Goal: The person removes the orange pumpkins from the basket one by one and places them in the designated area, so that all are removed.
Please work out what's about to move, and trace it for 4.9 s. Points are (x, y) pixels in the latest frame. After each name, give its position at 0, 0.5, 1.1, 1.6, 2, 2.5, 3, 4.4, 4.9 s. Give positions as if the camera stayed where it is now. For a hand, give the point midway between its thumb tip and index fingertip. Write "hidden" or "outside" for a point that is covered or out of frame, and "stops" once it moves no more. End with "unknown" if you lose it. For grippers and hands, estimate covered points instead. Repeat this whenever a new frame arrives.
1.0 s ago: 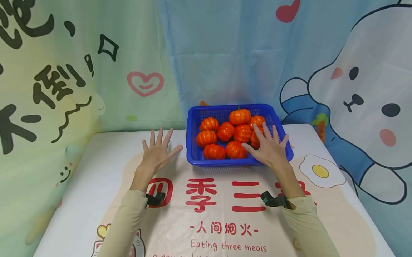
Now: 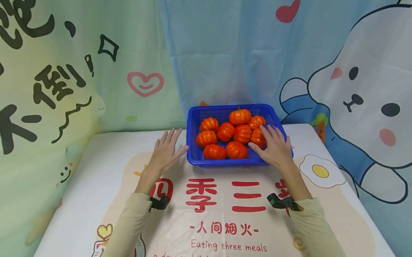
small orange pumpkin: (239, 117) (239, 117) (239, 117) (239, 117) (242, 116) (242, 116) (244, 112) (155, 148) (126, 142)
left hand: (191, 137) (202, 136) (229, 109) (239, 110) (241, 113) (243, 114) (246, 111) (156, 151) (128, 143)
right hand: (259, 134) (275, 130) (284, 125) unknown

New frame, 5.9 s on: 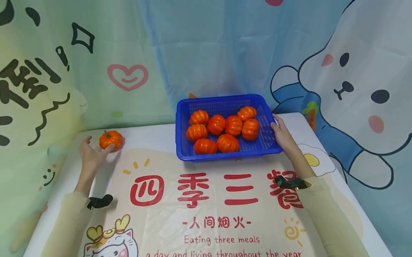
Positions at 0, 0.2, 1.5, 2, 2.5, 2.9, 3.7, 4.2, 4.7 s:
small orange pumpkin: (250, 129) (250, 129) (250, 129) (250, 129) (250, 129) (252, 132) (254, 138) (250, 137) (207, 123)
left hand: (112, 141) (127, 151) (196, 135) (249, 115) (259, 126) (257, 128) (260, 133) (256, 131) (208, 121)

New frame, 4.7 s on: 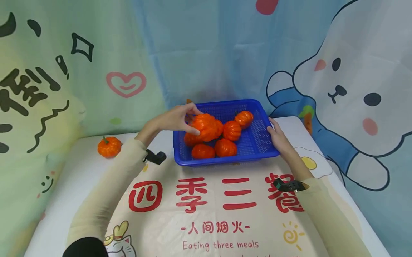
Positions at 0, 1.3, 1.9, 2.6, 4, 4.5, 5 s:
small orange pumpkin: (204, 127) (142, 135) (135, 138) (138, 141) stops
left hand: (205, 125) (148, 136) (144, 137) (144, 141) (169, 146) (183, 151) (202, 140)

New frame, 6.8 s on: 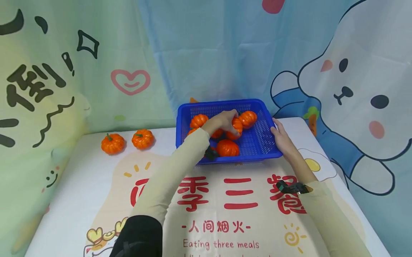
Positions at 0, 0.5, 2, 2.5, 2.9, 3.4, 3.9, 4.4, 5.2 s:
small orange pumpkin: (234, 128) (201, 142) (168, 138) stops
left hand: (243, 126) (205, 138) (174, 138) (174, 141) (175, 140) (171, 138) (172, 157) (198, 147) (231, 128)

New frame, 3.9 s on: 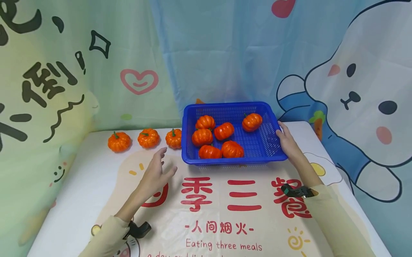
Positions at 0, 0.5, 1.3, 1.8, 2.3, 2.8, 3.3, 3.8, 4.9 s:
small orange pumpkin: (224, 131) (224, 131) (225, 131) (225, 130) (228, 126) (216, 181) (200, 194) (143, 170) (115, 165)
left hand: (177, 156) (204, 147) (236, 130) (234, 132) (237, 128) (220, 181) (203, 193) (150, 168) (122, 165)

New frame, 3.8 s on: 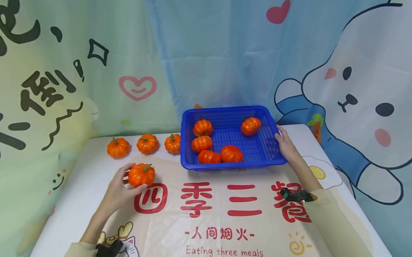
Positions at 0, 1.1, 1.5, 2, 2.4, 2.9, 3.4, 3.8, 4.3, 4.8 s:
small orange pumpkin: (142, 176) (113, 171) stops
left hand: (149, 173) (121, 170) (118, 168) (133, 165) (153, 172) (171, 174) (198, 162) (235, 137) (241, 149) (242, 149)

